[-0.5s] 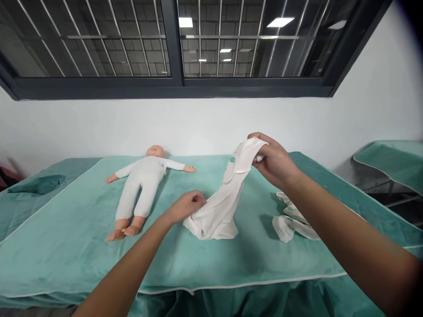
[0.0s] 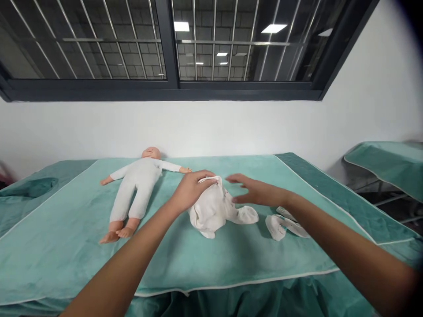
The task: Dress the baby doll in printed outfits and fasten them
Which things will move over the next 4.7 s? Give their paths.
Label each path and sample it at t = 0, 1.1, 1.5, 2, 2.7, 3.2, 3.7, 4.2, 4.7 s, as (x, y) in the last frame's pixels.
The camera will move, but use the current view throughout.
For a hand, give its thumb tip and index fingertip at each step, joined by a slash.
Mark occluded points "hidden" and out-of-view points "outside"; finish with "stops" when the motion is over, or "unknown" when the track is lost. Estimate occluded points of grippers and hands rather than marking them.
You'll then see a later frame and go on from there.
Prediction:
white baby shirt with printed sleeves: (213, 207) (206, 194) (210, 206) (207, 202) (202, 204) (202, 204) (202, 204) (202, 204) (191, 208)
baby doll with white cloth body: (141, 179) (141, 179) (141, 179) (141, 179) (135, 175) (130, 174) (203, 193) (206, 203) (213, 198)
left hand: (216, 178)/(217, 183) (170, 175)/(164, 177) (198, 192)/(199, 188) (198, 183)/(194, 178) (133, 178)/(130, 176) (132, 177)/(137, 174) unknown
right hand: (240, 198)/(230, 186) (239, 172)/(246, 178) (218, 189)/(216, 183) (214, 183)/(219, 176) (165, 165)/(169, 164) (149, 158)/(152, 157) (205, 163)/(213, 156) (182, 186)/(183, 180) (188, 185)/(190, 181)

